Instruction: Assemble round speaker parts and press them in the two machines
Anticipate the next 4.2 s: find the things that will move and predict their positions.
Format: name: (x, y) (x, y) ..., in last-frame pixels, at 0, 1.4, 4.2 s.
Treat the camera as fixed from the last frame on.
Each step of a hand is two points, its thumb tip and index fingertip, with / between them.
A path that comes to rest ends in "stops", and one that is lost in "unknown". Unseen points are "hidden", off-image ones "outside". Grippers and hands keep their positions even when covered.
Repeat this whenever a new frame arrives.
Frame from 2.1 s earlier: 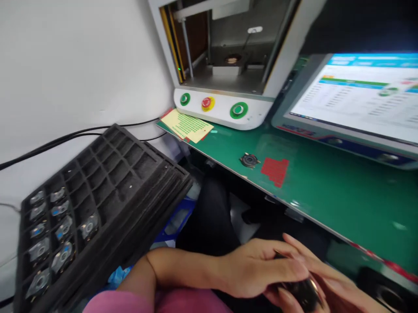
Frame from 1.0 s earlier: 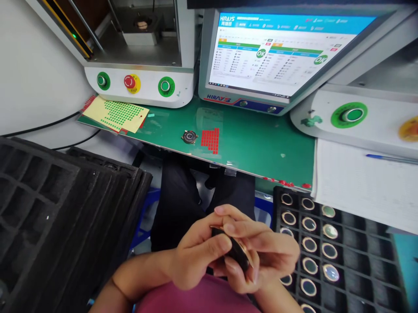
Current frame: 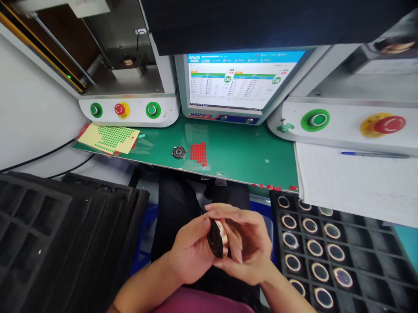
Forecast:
round black and rose-gold case: (218, 237) (254, 192) (239, 144)
round black and rose-gold case: (395, 46) hidden (362, 136)
left hand: (215, 215)/(231, 247) (178, 158)/(182, 146) unknown
right hand: (213, 259)/(233, 221) (252, 202)/(268, 188) (351, 131)/(360, 127)

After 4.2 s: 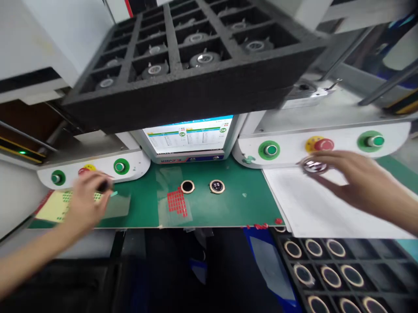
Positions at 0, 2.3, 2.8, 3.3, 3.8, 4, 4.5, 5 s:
round black and rose-gold case: (217, 186) (264, 158) (276, 135) (287, 112) (299, 90) stops
round black and rose-gold case: (187, 186) (187, 186) (187, 186) (187, 186) (187, 186) (155, 191) (162, 198) (200, 272)
round black and rose-gold case: (315, 166) (285, 188) stops
right hand: (304, 168)/(309, 161) (255, 165)/(259, 151) unknown

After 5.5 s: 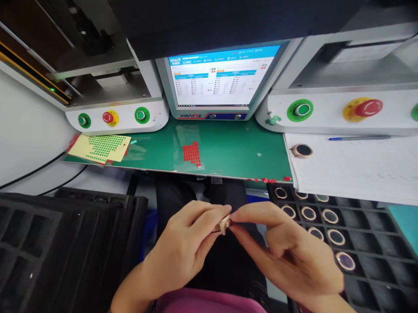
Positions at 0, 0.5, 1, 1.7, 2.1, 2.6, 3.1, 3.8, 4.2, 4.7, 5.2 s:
round black and rose-gold case: (222, 224) (229, 231) (224, 229) (189, 198) (195, 198) (212, 205) (211, 205) (214, 207) (221, 207) outside (366, 283)
clear protective film: hidden hidden hidden hidden (225, 184) (215, 208) (216, 214) (216, 207) (233, 208) hidden hidden
left hand: (217, 228)/(235, 210) (220, 234)/(235, 220) (216, 233)/(237, 217) (191, 188)/(194, 192) (196, 190)/(195, 194) (201, 198)/(219, 199) (202, 197)/(218, 196) (219, 203)/(223, 200) (237, 205)/(231, 206) unknown
right hand: (237, 223)/(258, 257) (241, 226)/(283, 262) (236, 236)/(245, 258) (222, 175)/(218, 163) (228, 185)/(238, 170) (220, 206)/(237, 192) (220, 211)/(239, 194) (219, 209)/(238, 194) (244, 213)/(260, 190) (398, 280)/outside (365, 275)/(373, 281)

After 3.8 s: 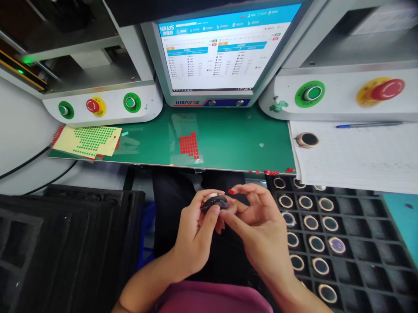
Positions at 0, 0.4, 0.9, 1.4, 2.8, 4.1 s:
round black and rose-gold case: (214, 204) (228, 204) (409, 287) (356, 265) (349, 267) (349, 267)
round black and rose-gold case: (307, 139) (307, 139) (307, 139) (307, 139) (257, 160) (231, 225)
clear protective film: (217, 206) (236, 206) hidden hidden hidden hidden
left hand: (220, 203)/(225, 198) (240, 204)/(233, 203) unknown
right hand: (221, 209)/(241, 192) (249, 213)/(266, 187) (389, 264)/(416, 278) (355, 258)/(362, 263) (285, 174)/(331, 114) (259, 233)/(286, 218)

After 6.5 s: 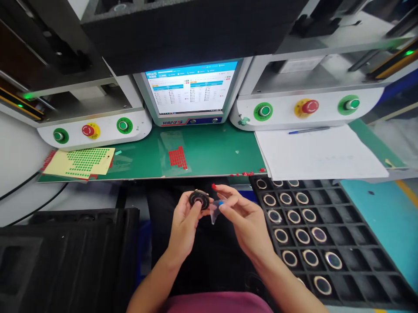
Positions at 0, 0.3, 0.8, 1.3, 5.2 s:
round black and rose-gold case: (199, 201) (203, 204) (204, 204) (211, 196) (362, 265)
clear protective film with blue tab: (215, 211) (207, 208) (207, 205) (214, 197) hidden
left hand: (203, 197)/(203, 198) (194, 198)/(207, 198) (206, 201)/(210, 196) (211, 195)/(208, 188) (267, 203)/(260, 196)
right hand: (218, 205)/(220, 211) (212, 206)/(215, 217) (210, 208)/(215, 218) (220, 204)/(224, 197) (363, 250)/(350, 251)

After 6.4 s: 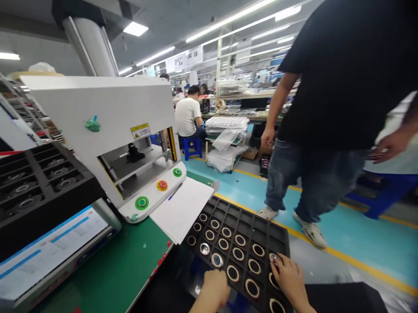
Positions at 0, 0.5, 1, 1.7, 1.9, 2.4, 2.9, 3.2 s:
left hand: (234, 297)/(233, 289) (193, 303)/(194, 284) outside unknown
right hand: (272, 261)/(270, 261) outside outside outside outside unknown

